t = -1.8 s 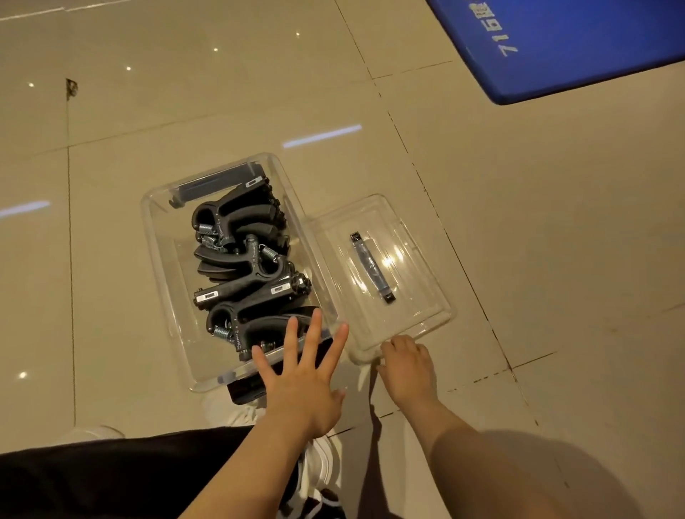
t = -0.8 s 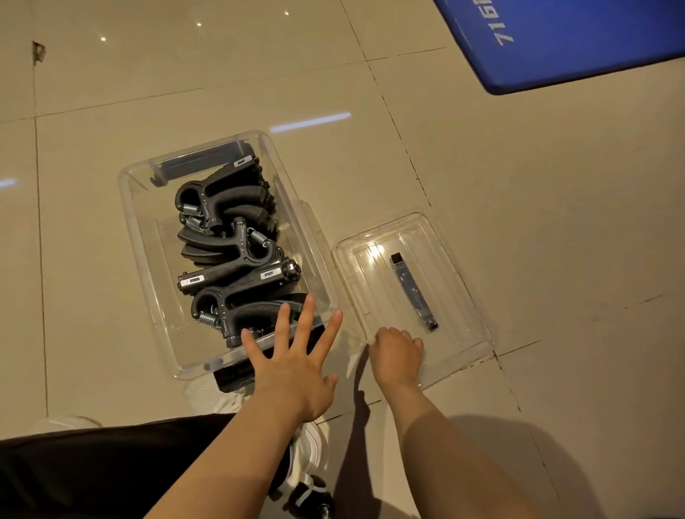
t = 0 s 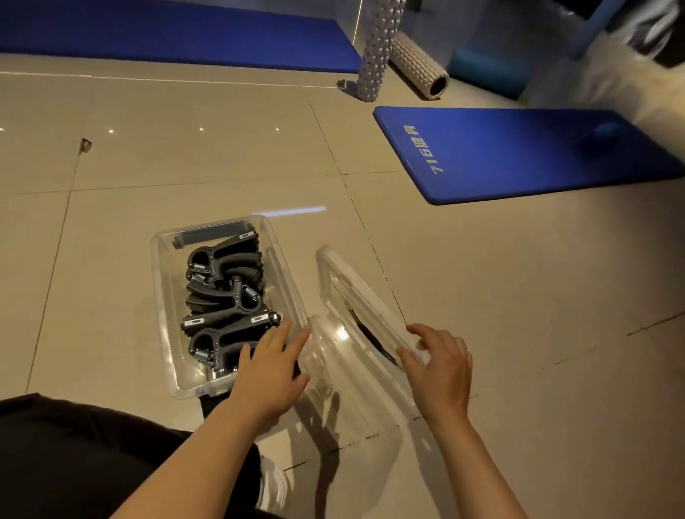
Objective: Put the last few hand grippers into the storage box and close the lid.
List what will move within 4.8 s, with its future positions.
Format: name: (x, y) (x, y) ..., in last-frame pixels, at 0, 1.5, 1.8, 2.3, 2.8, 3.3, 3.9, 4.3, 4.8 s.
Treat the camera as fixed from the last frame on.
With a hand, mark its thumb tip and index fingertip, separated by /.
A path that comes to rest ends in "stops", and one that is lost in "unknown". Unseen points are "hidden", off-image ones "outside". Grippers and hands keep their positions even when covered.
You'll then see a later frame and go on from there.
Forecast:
clear plastic lid with black handle: (372, 321) (209, 287) (224, 300) (230, 299) (234, 288) (242, 271) (246, 258) stops
clear storage box with black latches: (227, 307) (227, 307) (227, 307) (227, 307) (233, 295) (240, 278) (244, 264) stops
left hand: (310, 366)/(306, 316) (199, 330)/(144, 304) (209, 329)/(155, 315) (232, 333)/(187, 303) (177, 259)/(173, 225) (191, 264)/(193, 237) (203, 269)/(193, 247) stops
right hand: (399, 347)/(405, 327) (284, 285)/(295, 266) (289, 306)/(299, 286) (289, 302)/(300, 281) (288, 268)/(290, 252) (283, 226)/(283, 226) (286, 213)/(318, 190) (312, 255)/(350, 260) (314, 270)/(338, 258)

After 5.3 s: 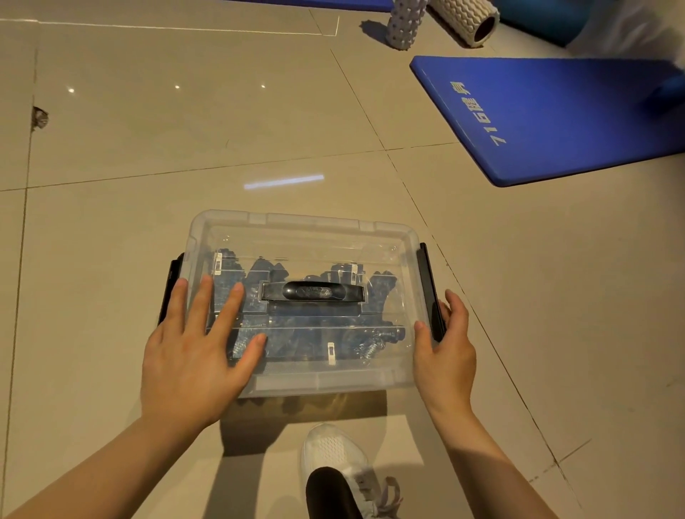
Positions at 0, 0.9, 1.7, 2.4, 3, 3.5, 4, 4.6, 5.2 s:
clear plastic lid with black handle: (306, 302) (313, 302) (313, 301) (316, 299) (453, 377) outside outside outside outside
clear storage box with black latches: (306, 312) (306, 314) (309, 313) (313, 309) (451, 387) outside outside outside outside
left hand: (259, 330)/(234, 285) (197, 303)/(138, 270) (195, 313)/(192, 268) (269, 347)/(260, 299) (379, 432)/(401, 361) outside outside outside outside
right hand: (421, 322)/(447, 289) (353, 328)/(371, 279) (356, 324)/(371, 278) (289, 308)/(299, 286) (424, 350)/(436, 331) outside outside outside outside

